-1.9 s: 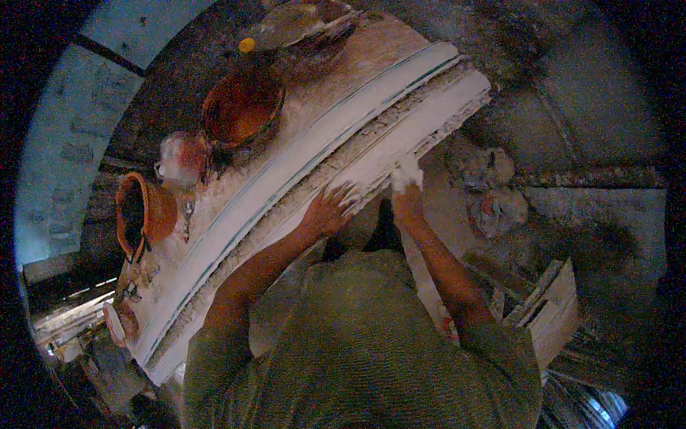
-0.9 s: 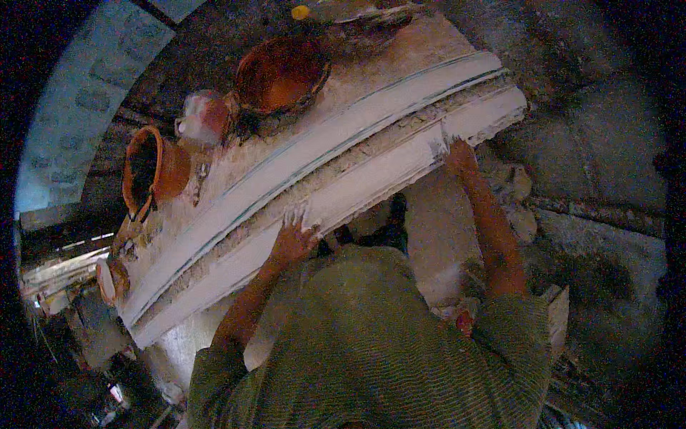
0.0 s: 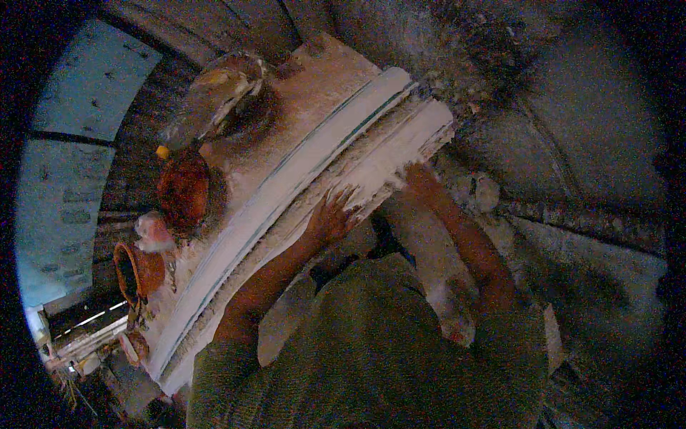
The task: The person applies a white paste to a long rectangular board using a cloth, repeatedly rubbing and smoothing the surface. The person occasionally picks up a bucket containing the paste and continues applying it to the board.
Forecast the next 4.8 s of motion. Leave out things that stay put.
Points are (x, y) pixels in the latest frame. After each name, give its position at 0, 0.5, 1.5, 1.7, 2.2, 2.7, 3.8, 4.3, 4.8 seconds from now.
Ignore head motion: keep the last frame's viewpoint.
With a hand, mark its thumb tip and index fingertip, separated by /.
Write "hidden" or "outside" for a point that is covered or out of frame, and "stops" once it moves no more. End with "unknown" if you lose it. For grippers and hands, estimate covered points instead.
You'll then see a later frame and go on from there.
left hand: (358, 217)/(361, 203) (392, 188)/(394, 174) (339, 232)/(327, 212) (324, 242)/(309, 224) (313, 243)/(299, 224) (303, 265)/(290, 252) (314, 302)/(294, 296) (299, 334)/(284, 331) (273, 367)/(262, 365)
right hand: (402, 188)/(410, 178) (447, 143)/(452, 135) (419, 171)/(424, 156) (435, 154)/(442, 142) (395, 197)/(403, 188) (432, 138)/(438, 140) (392, 179)/(387, 155) (315, 286)/(288, 276) (260, 320)/(247, 307)

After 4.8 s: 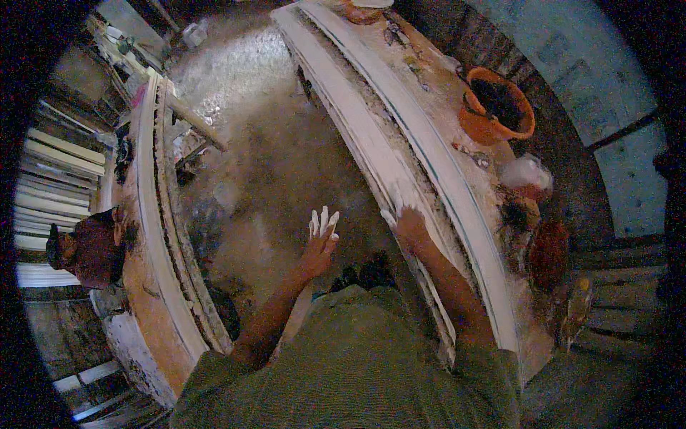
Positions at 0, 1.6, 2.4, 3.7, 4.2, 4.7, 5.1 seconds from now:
left hand: (336, 231)/(336, 209) (252, 69)/(254, 62) (276, 31)/(285, 28) (321, 34)/(330, 39) (338, 55)/(351, 61) (303, 21)/(313, 18) (304, 18)/(312, 15)
right hand: (387, 223)/(401, 209) (340, 70)/(345, 60) (355, 89)/(370, 86) (328, 52)/(339, 60) (379, 93)/(386, 103) (320, 24)/(328, 34) (390, 96)/(390, 105)

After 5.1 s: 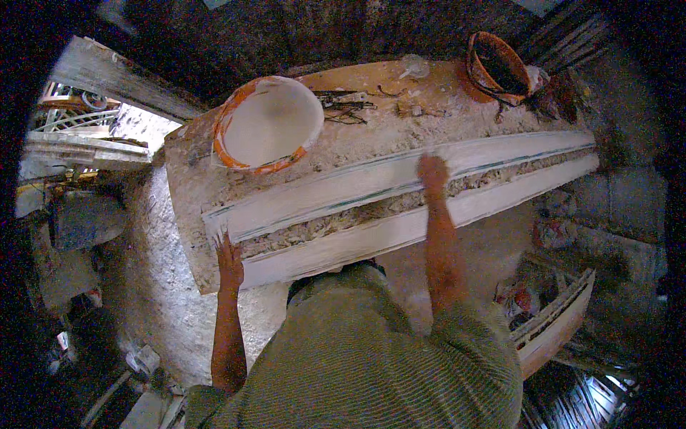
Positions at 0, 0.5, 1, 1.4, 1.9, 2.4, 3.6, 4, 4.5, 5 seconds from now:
orange bucket of white paste: (268, 124) (268, 124) (279, 122) (297, 133) (300, 142) (261, 212) (238, 340) (225, 321) (232, 310) (291, 289)
left hand: (236, 245)/(225, 230) (219, 214)/(206, 203) (244, 121)/(244, 118) (294, 130)/(272, 110) (312, 142)/(287, 127) (245, 264)/(238, 237) (249, 381)/(244, 379) (240, 353)/(224, 349) (249, 347)/(223, 346) (281, 334)/(252, 330)
right hand: (419, 159)/(424, 162) (434, 179)/(440, 170) (300, 136)/(292, 130) (321, 129)/(307, 119) (321, 124)/(302, 128) (405, 120)/(378, 125) (220, 205)/(221, 189) (220, 302)/(214, 299) (245, 294)/(236, 285) (276, 304)/(268, 307)

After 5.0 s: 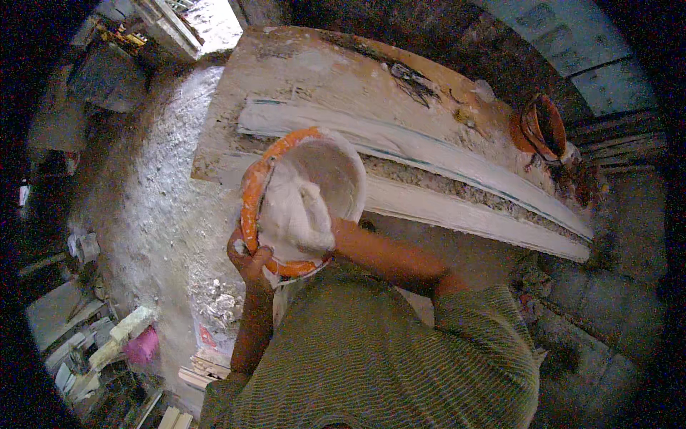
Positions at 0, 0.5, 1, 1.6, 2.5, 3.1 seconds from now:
orange bucket of white paste: (302, 202) (322, 222) (259, 281) (251, 291) (343, 216) (374, 206)
left hand: (263, 246)/(232, 229) (286, 278)/(279, 273) (254, 332)/(237, 327) (260, 329)/(245, 332) (348, 271)/(329, 253) (374, 252)/(363, 239)
right hand: (283, 205)/(268, 208) (485, 201)/(467, 202) (401, 172)/(401, 170) (251, 147)/(255, 138) (330, 244)/(317, 234) (354, 205)/(343, 206)

